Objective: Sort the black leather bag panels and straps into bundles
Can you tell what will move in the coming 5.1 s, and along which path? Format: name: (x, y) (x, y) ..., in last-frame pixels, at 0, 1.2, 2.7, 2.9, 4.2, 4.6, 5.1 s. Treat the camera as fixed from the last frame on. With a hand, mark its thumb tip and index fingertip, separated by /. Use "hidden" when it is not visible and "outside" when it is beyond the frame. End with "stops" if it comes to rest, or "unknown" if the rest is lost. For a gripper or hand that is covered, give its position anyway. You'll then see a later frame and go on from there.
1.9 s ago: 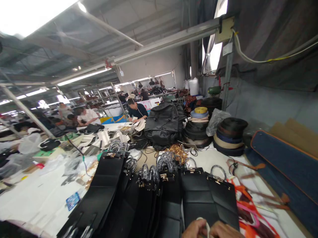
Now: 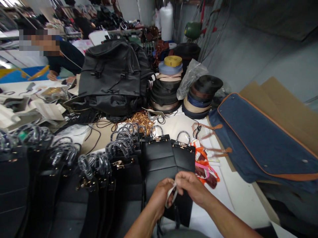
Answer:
roll of white tape: (172, 194) (172, 189) (172, 187) (171, 188) (168, 189) stops
left hand: (175, 181)/(175, 187) (170, 176)/(170, 179) (175, 191)/(168, 179) (175, 196)/(170, 182) (162, 180)/(164, 180) stops
right hand: (177, 178)/(178, 184) (181, 146)/(182, 146) (173, 188)/(171, 185) (174, 186)/(174, 191) (157, 145)/(157, 146) (157, 138)/(157, 139) (158, 137)/(158, 138)

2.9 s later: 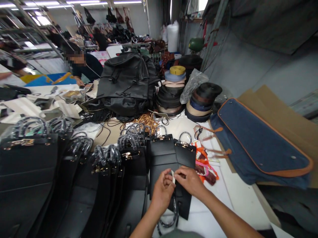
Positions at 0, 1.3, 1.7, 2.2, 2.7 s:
left hand: (176, 184)/(171, 172) (165, 173)/(166, 175) stops
right hand: (175, 176)/(175, 180) (161, 142)/(161, 144) (161, 137)/(161, 138) (162, 136)/(162, 137) (160, 138)/(160, 138)

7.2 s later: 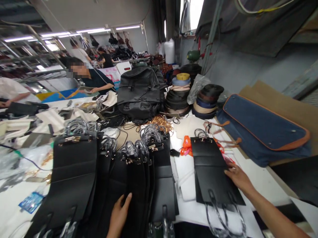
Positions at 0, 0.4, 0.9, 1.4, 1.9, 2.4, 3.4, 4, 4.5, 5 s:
bundle of black bag panels with handles: (136, 193) (136, 193) (133, 197) (106, 224) (213, 170) (210, 167) (206, 164) stops
thick stack of black bag panels with beige backs: (163, 181) (163, 181) (163, 181) (163, 181) (163, 181) (164, 182) (154, 180) (155, 181) (152, 178) (150, 176)
right hand: (224, 167)/(226, 162) (151, 192)/(151, 181) (138, 193)/(142, 183) outside/(104, 231) (234, 149)/(219, 141) unknown

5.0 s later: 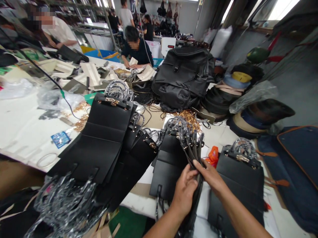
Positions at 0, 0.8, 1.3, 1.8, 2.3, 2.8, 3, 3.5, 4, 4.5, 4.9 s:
thick stack of black bag panels with beige backs: (180, 175) (185, 170) (187, 169) (186, 168) (184, 165) (187, 165) (187, 165) (188, 166) (188, 165) stops
left hand: (196, 181)/(191, 165) (187, 174)/(190, 160) (173, 165)/(169, 156) unknown

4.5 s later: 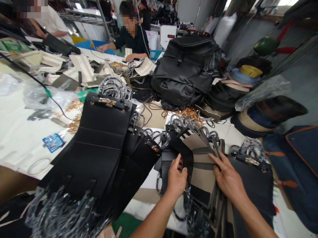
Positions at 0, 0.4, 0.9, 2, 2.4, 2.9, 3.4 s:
thick stack of black bag panels with beige backs: (196, 172) (195, 170) (198, 165) (200, 174) (202, 175) (206, 164) (200, 162)
left hand: (185, 169)/(181, 154) (211, 194)/(220, 183) (169, 160)/(164, 155) (209, 181)/(215, 170) (203, 161)/(209, 159) (202, 135)/(202, 133) (180, 131)/(171, 128)
right hand: (216, 165)/(210, 157) (208, 162)/(211, 154) (220, 161)/(220, 156) (206, 158)/(220, 147) (216, 158)/(223, 148) (221, 162)/(236, 156) (221, 159)/(231, 150)

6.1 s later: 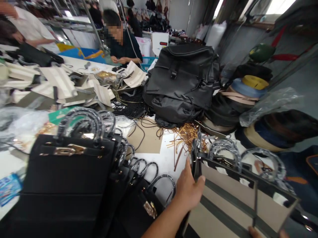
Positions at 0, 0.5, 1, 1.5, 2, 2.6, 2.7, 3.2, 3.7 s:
thick stack of black bag panels with beige backs: (229, 205) (208, 177) (210, 191) (213, 207) (235, 215) hidden outside outside outside
left hand: (205, 179)/(191, 161) (211, 187)/(205, 173) unknown

